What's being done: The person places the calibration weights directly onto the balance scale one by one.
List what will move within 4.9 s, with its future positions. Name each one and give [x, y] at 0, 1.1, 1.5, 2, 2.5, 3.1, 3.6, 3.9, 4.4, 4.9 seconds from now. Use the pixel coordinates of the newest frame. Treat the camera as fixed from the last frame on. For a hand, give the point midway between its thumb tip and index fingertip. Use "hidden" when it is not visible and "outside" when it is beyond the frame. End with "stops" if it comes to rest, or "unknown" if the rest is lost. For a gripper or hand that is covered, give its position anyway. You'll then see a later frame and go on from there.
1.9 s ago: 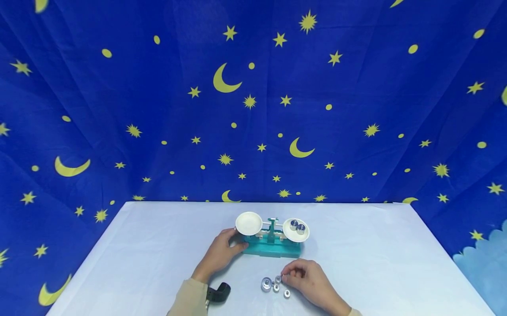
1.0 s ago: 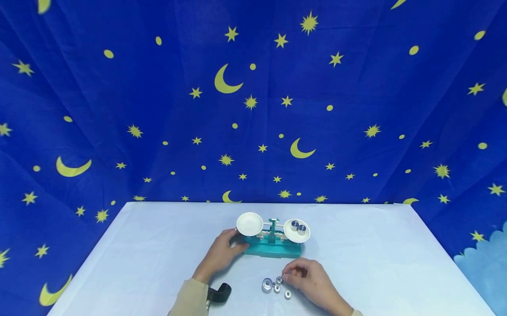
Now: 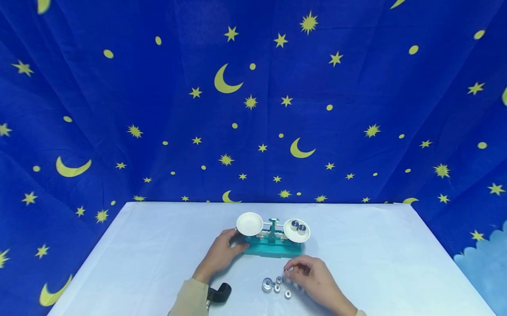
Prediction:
small silver calibration weight: [286, 272] [290, 264] [290, 262] [292, 257] [295, 251] [295, 245] [295, 241] [293, 237] [291, 233] [290, 232]
right hand: [282, 272] [287, 265] [288, 263] [290, 258] [292, 252] [293, 246] [292, 240] [290, 238] [289, 235] [288, 232]

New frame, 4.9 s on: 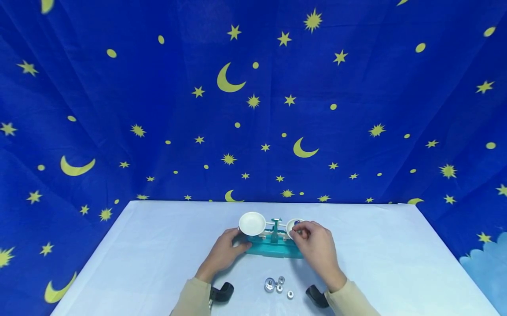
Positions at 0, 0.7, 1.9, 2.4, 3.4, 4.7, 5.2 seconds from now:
right hand: [291, 232] [291, 231] [298, 245] [296, 261] [288, 285] [288, 295] [287, 296]

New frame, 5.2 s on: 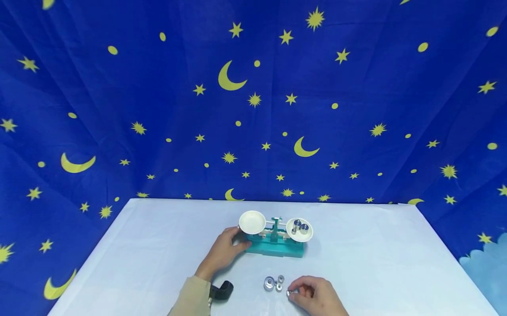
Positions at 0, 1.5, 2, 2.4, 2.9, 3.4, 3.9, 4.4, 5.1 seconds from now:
small silver calibration weight: [289, 293] [290, 293] [289, 293] [289, 293] [290, 290] [294, 285] [297, 279] [298, 270] [300, 258]
right hand: [287, 295] [288, 294] [289, 293] [289, 292] [290, 289] [294, 284] [296, 278] [297, 270] [299, 258]

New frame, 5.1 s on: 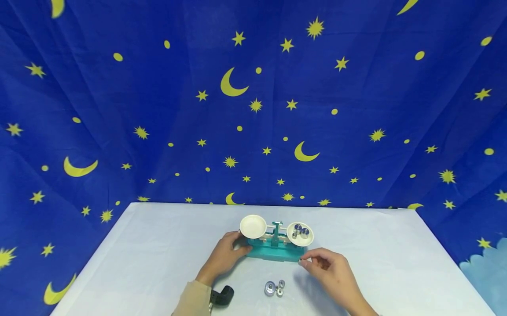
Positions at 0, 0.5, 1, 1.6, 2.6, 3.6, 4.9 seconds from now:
small silver calibration weight: [301, 262] [301, 255] [301, 249] [303, 242] [302, 239] stops
right hand: [300, 262] [299, 256] [299, 251] [302, 243] [300, 240] [300, 238] [284, 258]

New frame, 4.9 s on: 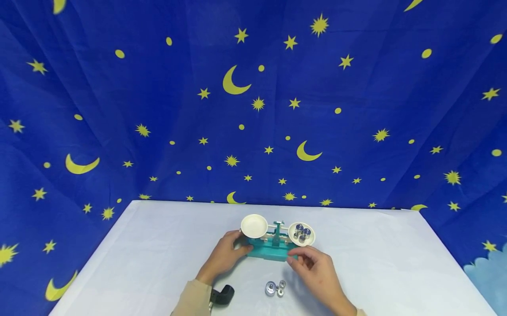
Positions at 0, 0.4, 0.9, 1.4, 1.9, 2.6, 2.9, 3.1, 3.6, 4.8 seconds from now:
right hand: [286, 259] [280, 266] [278, 274] [279, 282] [278, 284] [278, 285] [278, 284] [278, 284] [278, 283] [279, 278]

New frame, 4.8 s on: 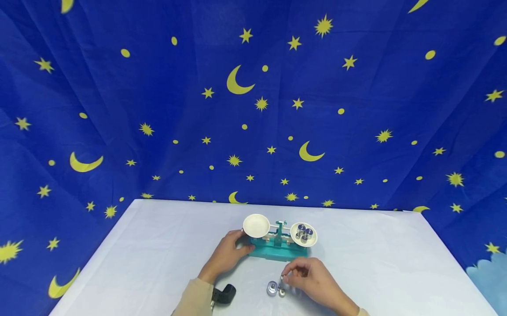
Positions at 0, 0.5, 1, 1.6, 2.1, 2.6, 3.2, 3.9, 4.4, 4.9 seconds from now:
small silver calibration weight: [283, 277] [282, 270] [275, 258] [269, 252] [261, 244] [255, 237] [249, 230] [248, 229] [248, 229] hidden
right hand: [281, 278] [279, 271] [272, 260] [267, 253] [258, 246] [252, 238] [246, 231] stops

